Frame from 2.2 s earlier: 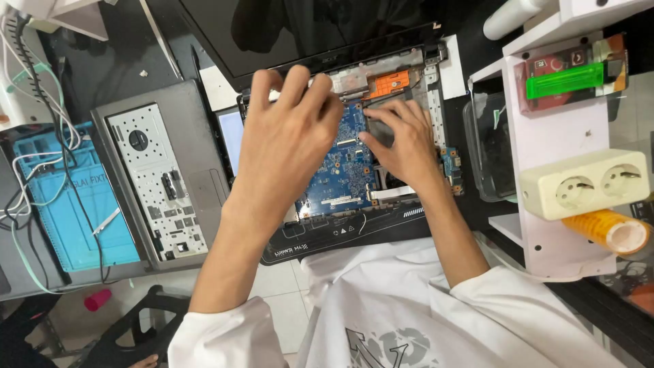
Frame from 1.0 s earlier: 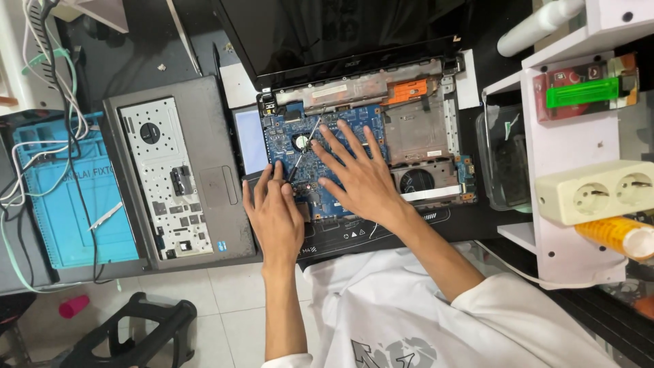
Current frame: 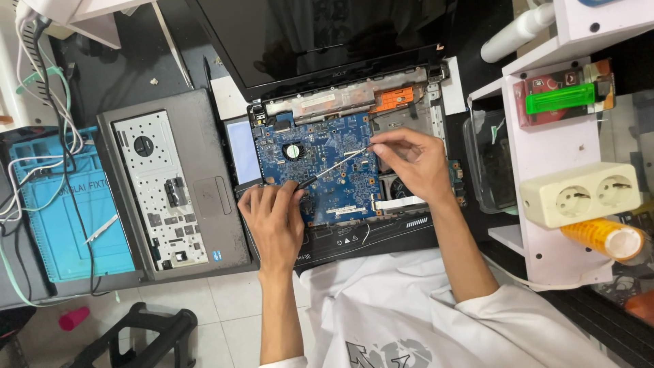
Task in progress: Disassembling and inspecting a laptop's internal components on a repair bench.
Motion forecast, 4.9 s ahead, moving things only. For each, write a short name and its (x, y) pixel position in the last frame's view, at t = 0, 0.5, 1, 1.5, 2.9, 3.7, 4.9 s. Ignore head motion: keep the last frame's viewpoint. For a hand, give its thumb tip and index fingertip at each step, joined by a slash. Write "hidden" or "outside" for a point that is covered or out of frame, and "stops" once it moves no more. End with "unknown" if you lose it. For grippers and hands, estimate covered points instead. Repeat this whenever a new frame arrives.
black-handled precision screwdriver: (317, 177) (311, 173) (326, 115) (356, 109) hidden hidden hidden
left hand: (299, 190)/(295, 185) (283, 186)/(293, 170) (303, 137)/(315, 118) (331, 128)/(333, 120) (365, 122)/(367, 123) (364, 117)/(368, 111) (357, 111)/(356, 95)
right hand: (378, 150)/(374, 138) (376, 164)/(368, 153) (372, 151)/(371, 120) (371, 150)/(367, 129) (375, 147)/(375, 135) (373, 148)/(378, 146) (372, 147)/(378, 145)

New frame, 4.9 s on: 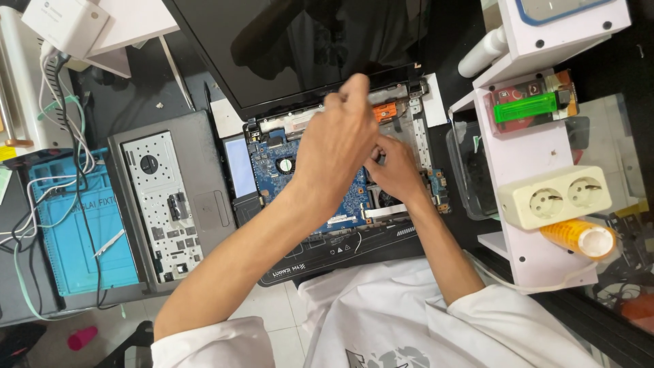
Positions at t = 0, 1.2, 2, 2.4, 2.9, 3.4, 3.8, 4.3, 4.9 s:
black-handled precision screwdriver: hidden (307, 152) (317, 172) (317, 174) (316, 171) (316, 167) stops
left hand: (342, 123)/(340, 108) (285, 152)/(279, 152) (297, 176)/(297, 175) (298, 178)/(297, 172) (298, 178)/(296, 169) (302, 172)/(298, 166) (305, 169)/(303, 165) stops
right hand: (362, 157)/(368, 156) (365, 154)/(361, 144) (342, 175)/(339, 152) (347, 176)/(348, 161) (348, 175)/(350, 161) (346, 168)/(349, 156) stops

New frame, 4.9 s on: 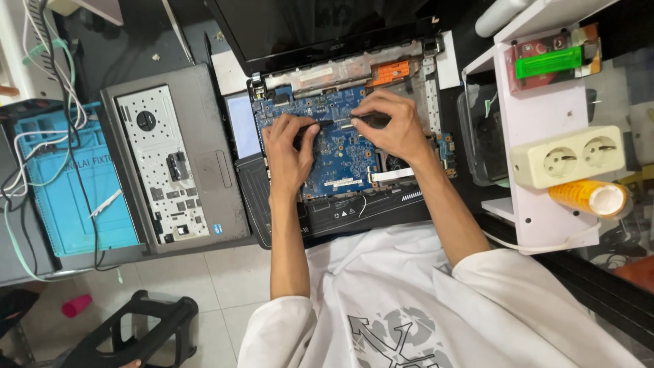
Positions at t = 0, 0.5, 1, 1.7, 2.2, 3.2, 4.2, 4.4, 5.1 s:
left hand: (317, 126)/(313, 123) (318, 127)/(315, 124) (318, 128)/(313, 125) (313, 129)/(304, 125) (317, 124)/(309, 120) (319, 133)/(307, 120) (316, 136)/(302, 133) stops
right hand: (356, 122)/(355, 113) (357, 123)/(357, 120) (356, 122)/(357, 113) (361, 110)/(363, 105) (365, 114)/(369, 96) (366, 123)/(371, 105) (380, 131)/(390, 114) (384, 132)/(393, 115) (387, 124)/(378, 112)

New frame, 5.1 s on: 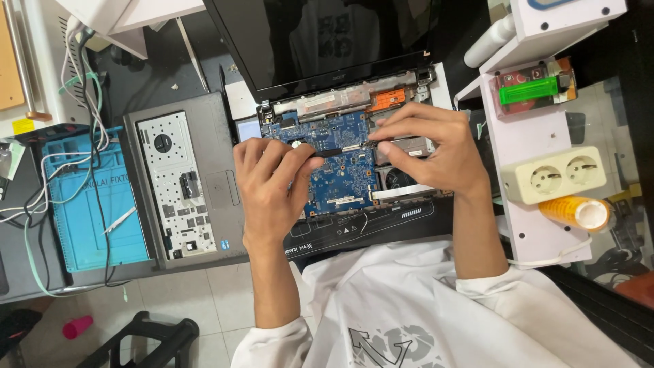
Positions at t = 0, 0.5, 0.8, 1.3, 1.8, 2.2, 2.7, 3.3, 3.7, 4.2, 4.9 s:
black-handled precision screwdriver: (335, 152) (333, 151) (330, 148) (333, 147) (336, 148) (322, 148) (317, 145) (320, 113) (343, 106) (355, 108) hidden
left hand: (323, 155)/(310, 150) (324, 153)/(309, 149) (317, 151)/(306, 148) (318, 149)/(309, 149) (324, 152)/(314, 150) (303, 152)/(298, 150) (304, 147)/(295, 148) (310, 115)/(299, 115) (324, 104)/(326, 96) (334, 97)/(338, 92) (356, 100)/(361, 89)
right hand: (383, 145)/(375, 134) (380, 137)/(377, 130) (377, 141)/(377, 128) (372, 145)/(372, 133) (376, 143)/(376, 134) (385, 127)/(382, 128) (374, 136)/(374, 135) (364, 114)/(363, 112) (373, 112)/(370, 101) (366, 128)/(364, 117) (366, 132)/(364, 121)

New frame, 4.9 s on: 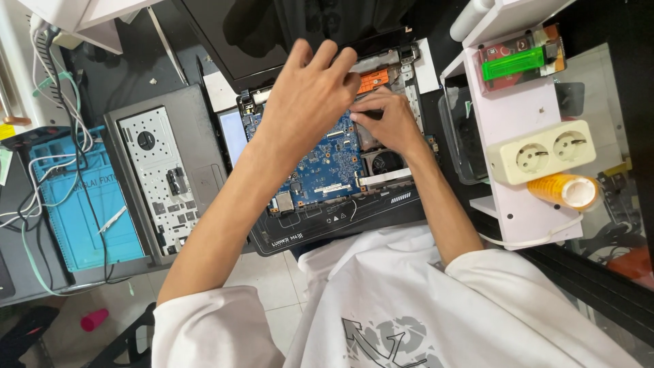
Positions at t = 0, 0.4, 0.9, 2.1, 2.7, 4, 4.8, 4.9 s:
left hand: (334, 89)/(339, 77) (334, 85)/(336, 78) (341, 83)/(342, 82) (342, 90)/(344, 81) (337, 90)/(345, 78) (343, 77)/(348, 64) (332, 97)/(334, 88) (349, 82)/(350, 80)
right hand: (354, 119)/(352, 108) (356, 120)/(356, 111) (355, 120)/(356, 110) (356, 110)/(359, 100) (353, 110)/(358, 93) (350, 111)/(358, 98) (350, 113)/(354, 93) (350, 114)/(352, 96)

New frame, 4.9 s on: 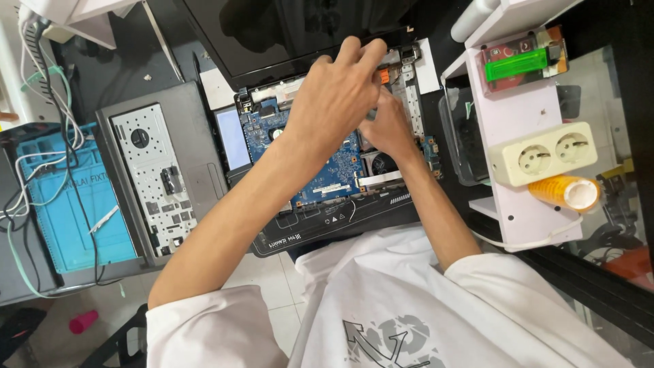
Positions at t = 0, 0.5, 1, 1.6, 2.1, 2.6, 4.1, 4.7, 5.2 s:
black-handled precision screwdriver: hidden (328, 91) (281, 126) (280, 134) (273, 144) (216, 146) hidden hidden hidden
left hand: (347, 81)/(348, 79) (303, 73)/(308, 60) (268, 126)/(264, 125) (257, 137)/(254, 135) (251, 148)/(245, 146) (208, 148)/(198, 154) (219, 116)/(221, 104) (218, 117)/(223, 105) (224, 109)/(205, 112)
right hand: (347, 114)/(350, 96) (352, 116)/(353, 99) (345, 127)/(345, 117) (341, 134)/(343, 126) (337, 133)/(338, 126) (298, 174)/(292, 147) (272, 161)/(264, 130) stops

